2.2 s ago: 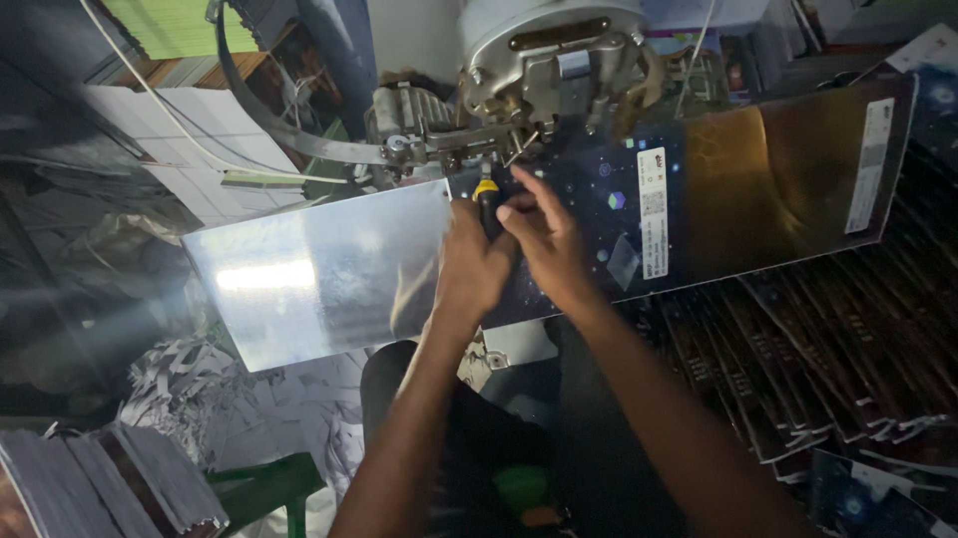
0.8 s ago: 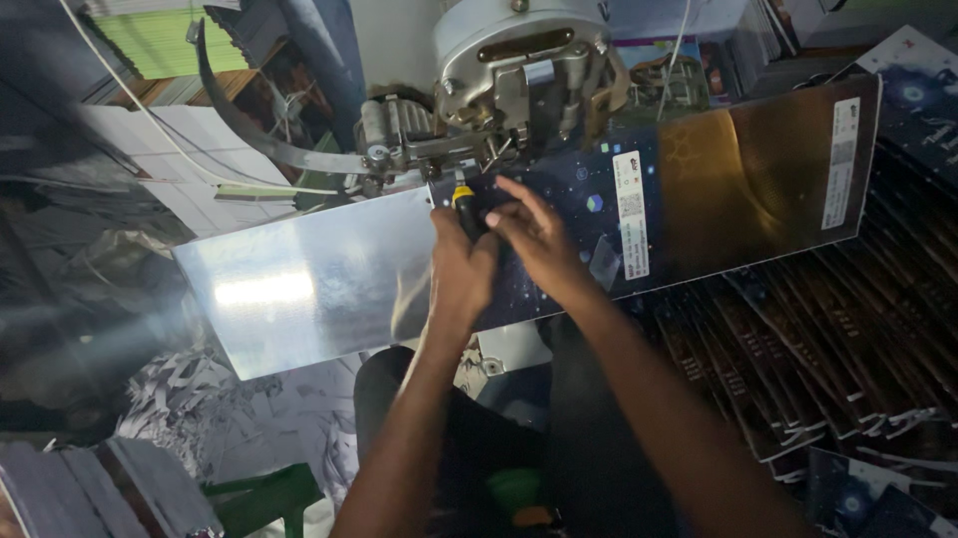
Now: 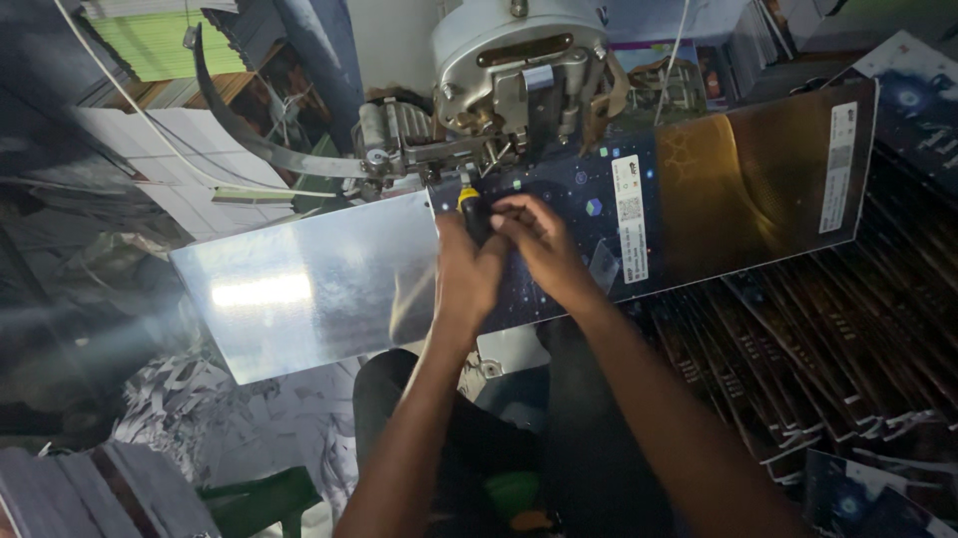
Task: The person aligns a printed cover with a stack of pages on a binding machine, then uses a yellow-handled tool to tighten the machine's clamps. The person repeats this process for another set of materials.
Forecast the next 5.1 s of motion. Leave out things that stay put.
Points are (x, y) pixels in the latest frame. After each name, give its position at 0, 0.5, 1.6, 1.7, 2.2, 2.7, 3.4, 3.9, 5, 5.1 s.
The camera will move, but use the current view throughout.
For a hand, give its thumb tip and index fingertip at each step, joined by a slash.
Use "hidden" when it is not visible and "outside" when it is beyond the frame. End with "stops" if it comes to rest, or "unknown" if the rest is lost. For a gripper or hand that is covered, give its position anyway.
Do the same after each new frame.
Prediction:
yellow and black handled pliers: (469, 199) (464, 200) (471, 201) (471, 199) (472, 199) (475, 200) (477, 198) (463, 242) (463, 241) (473, 251)
left hand: (499, 235)/(467, 219) (492, 234)/(464, 218) (497, 236)/(467, 221) (496, 237)/(466, 218) (494, 236)/(465, 216) (496, 240)/(466, 219) (497, 238)/(470, 224) (479, 287)/(453, 251) (479, 303)/(455, 263) (488, 301)/(462, 260)
right hand: (496, 224)/(492, 211) (497, 221)/(494, 208) (499, 221)/(494, 210) (500, 220)/(495, 208) (503, 212)/(496, 204) (507, 193)/(498, 181) (493, 203)/(485, 183) (475, 201)/(473, 194) (421, 246)/(445, 209) (437, 266)/(474, 262)

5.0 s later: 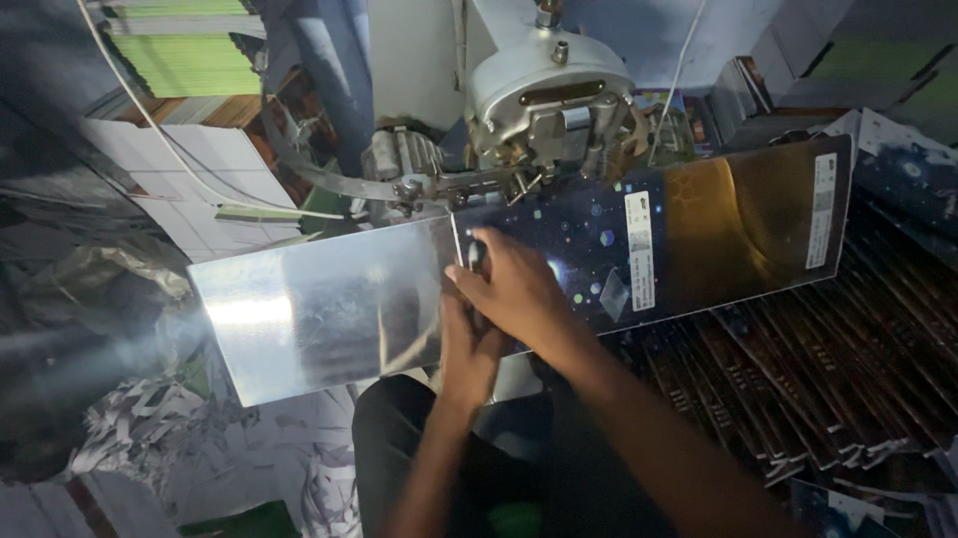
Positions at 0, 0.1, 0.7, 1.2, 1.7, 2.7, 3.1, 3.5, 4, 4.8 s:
yellow and black handled pliers: (477, 266) (487, 276) outside (549, 33) (537, 33) stops
long booklet with space-print and brown cover: (666, 242) (666, 242) (666, 242) (666, 242) (666, 242) (693, 244) (696, 243) (697, 248) (697, 241) (708, 245)
left hand: (499, 326)/(476, 286) (509, 323)/(484, 283) (515, 289)/(488, 246) (514, 300)/(500, 254) (514, 300)/(497, 247) (519, 309)/(518, 240) (517, 307)/(523, 241) (520, 311)/(524, 245) (523, 309)/(524, 244) (528, 310)/(537, 249)
right hand: (452, 268)/(473, 234) (464, 288)/(496, 285) (606, 45)/outside (576, 55)/outside (655, 142)/(654, 136) (584, 211)/(590, 180) (587, 210)/(596, 183) (591, 212)/(596, 182) (580, 216)/(580, 183) (589, 214)/(591, 178)

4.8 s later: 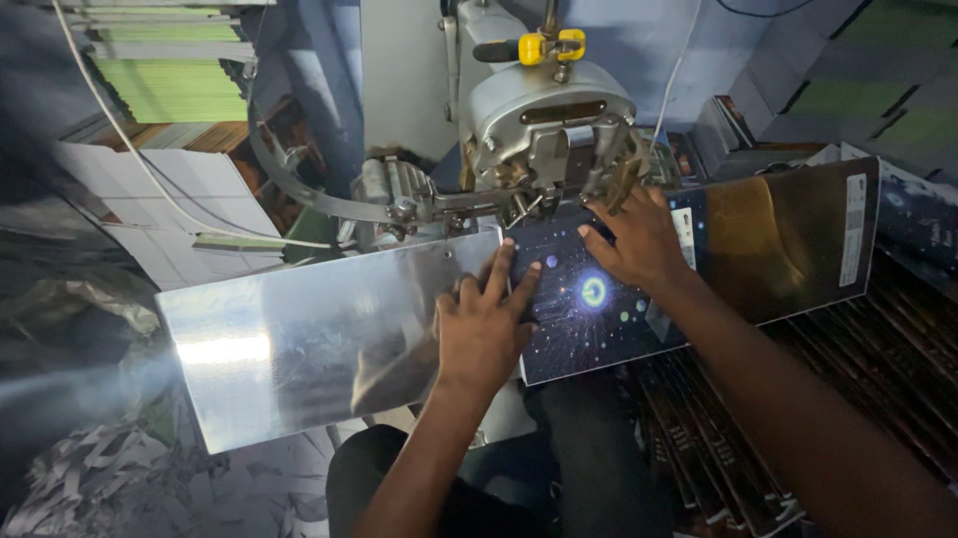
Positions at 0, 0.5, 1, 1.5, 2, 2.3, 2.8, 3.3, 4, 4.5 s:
long booklet with space-print and brown cover: (709, 265) (710, 262) (711, 265) (711, 262) (713, 257) (712, 264) (818, 229) outside (904, 185) (904, 185)
left hand: (527, 334)/(535, 269) (528, 334)/(535, 270) (531, 334)/(538, 267) (531, 336)/(535, 269) (527, 337)/(532, 270) (530, 336)/(533, 271) (551, 342)/(535, 271) (547, 343)/(530, 272) (556, 347)/(538, 262) (529, 354)/(519, 294)
right hand: (587, 234)/(588, 199) (585, 234)/(586, 199) (585, 235)/(588, 202) (586, 235)/(587, 202) (641, 254)/(620, 207) (710, 252)/(666, 196) (846, 221)/(839, 204) outside (896, 270)/(911, 252) (578, 294)/(565, 273)

